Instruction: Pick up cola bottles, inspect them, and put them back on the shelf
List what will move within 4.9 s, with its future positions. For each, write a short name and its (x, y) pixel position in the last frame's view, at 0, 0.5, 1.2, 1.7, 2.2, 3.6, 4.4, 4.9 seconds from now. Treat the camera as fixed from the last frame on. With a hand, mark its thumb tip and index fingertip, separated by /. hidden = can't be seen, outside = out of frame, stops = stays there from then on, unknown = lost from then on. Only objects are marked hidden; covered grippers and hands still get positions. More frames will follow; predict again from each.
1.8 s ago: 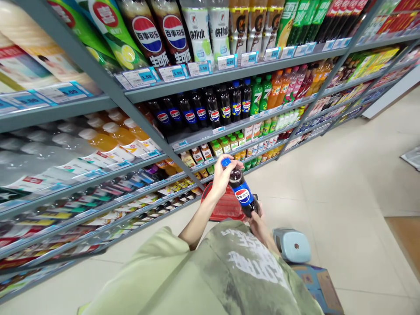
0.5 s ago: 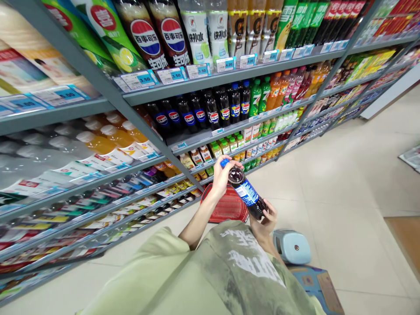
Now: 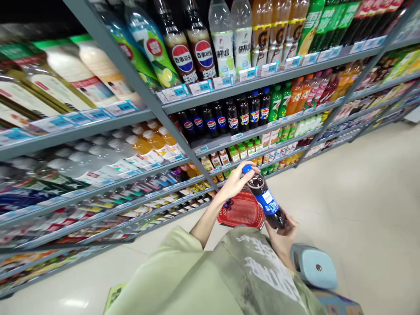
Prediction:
Pepsi bottle with blue cap: (266, 199) (255, 202) (233, 165) (210, 135) (203, 130) stops
left hand: (254, 171)/(255, 166) (247, 205)/(239, 185) (235, 172)/(227, 161) (212, 139)/(206, 128) (207, 134)/(203, 125) (201, 122)/(204, 116) (202, 131)/(206, 119) (199, 129)/(204, 117)
right hand: (266, 222)/(285, 217) (271, 218)/(270, 207) (264, 217)/(259, 212) (265, 221)/(261, 217) (266, 226)/(262, 223) (265, 222)/(260, 219) stops

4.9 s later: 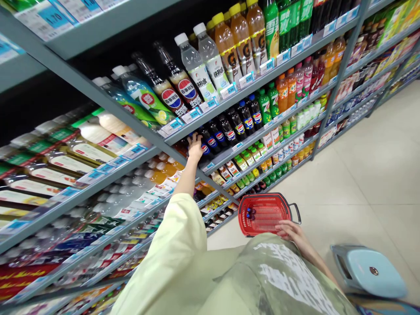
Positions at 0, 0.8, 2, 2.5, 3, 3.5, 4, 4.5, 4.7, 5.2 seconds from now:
left hand: (201, 150)/(203, 138) (199, 149)/(202, 137) (200, 147)/(198, 138) (209, 154)/(200, 149) (210, 154)/(199, 148) (212, 158)/(201, 152) (233, 170)/(236, 166) unknown
right hand: (282, 225)/(278, 223) (281, 223)/(278, 222) (282, 228)/(278, 226) (278, 229)/(275, 228) (277, 230)/(274, 228) (276, 229)/(275, 228) (280, 230)/(280, 233) (285, 251)/(287, 252) (285, 253)/(287, 254) (279, 253)/(281, 257)

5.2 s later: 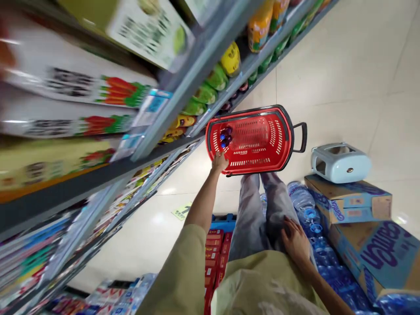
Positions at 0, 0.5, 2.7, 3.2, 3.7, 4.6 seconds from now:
Pepsi bottle with blue cap: (226, 142) (227, 140) (213, 219) (235, 255) outside hidden
left hand: (227, 160)/(225, 153) (228, 149)/(226, 143) (207, 267)/(206, 237) unknown

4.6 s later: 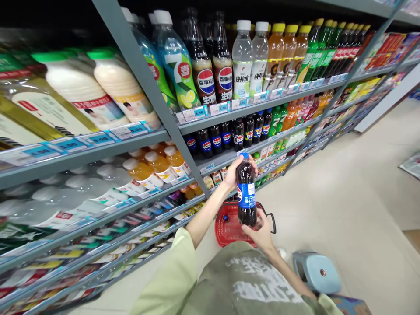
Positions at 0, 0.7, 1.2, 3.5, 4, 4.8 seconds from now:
Pepsi bottle with blue cap: (246, 192) (253, 190) (259, 193) (254, 190) (268, 180) (262, 185)
left hand: (244, 155)/(251, 160) (261, 158)/(260, 155) (264, 161)/(261, 157) (236, 145)/(239, 157) (261, 145)/(260, 149) (269, 153)/(268, 157)
right hand: (240, 227)/(248, 213) (262, 219)/(249, 222) (269, 215)/(248, 215) (268, 220)/(268, 225) (277, 208)/(284, 199) (271, 202)/(255, 206)

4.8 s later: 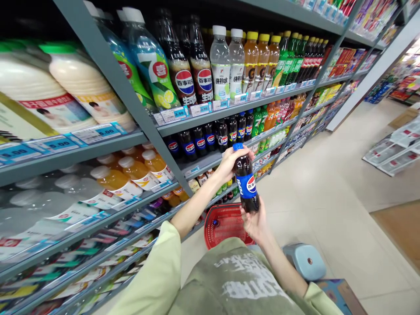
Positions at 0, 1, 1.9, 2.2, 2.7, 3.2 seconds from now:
Pepsi bottle with blue cap: (246, 181) (229, 214) (198, 158) (193, 158) (191, 160) (190, 161)
left hand: (250, 150)/(249, 154) (229, 210)/(222, 203) (195, 159)/(192, 153) (192, 155)/(189, 149) (188, 150)/(187, 145) (188, 152)/(186, 145)
right hand: (257, 198)/(242, 203) (239, 219)/(233, 221) (246, 229)/(243, 227) (248, 230)/(244, 227) (249, 230)/(245, 228) (249, 233)/(245, 230)

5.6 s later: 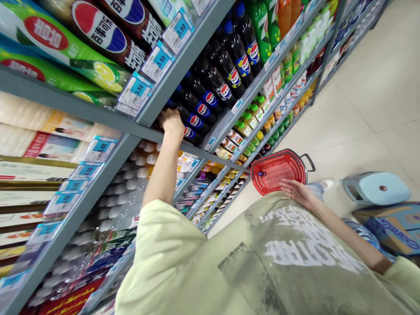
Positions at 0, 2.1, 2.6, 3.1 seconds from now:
left hand: (181, 123)/(175, 119) (276, 178)/(277, 178) (265, 167)/(259, 167) (270, 171)/(266, 169)
right hand: (288, 183)/(282, 181) (317, 191)/(315, 193) (318, 188)/(313, 187) (319, 191)/(315, 190)

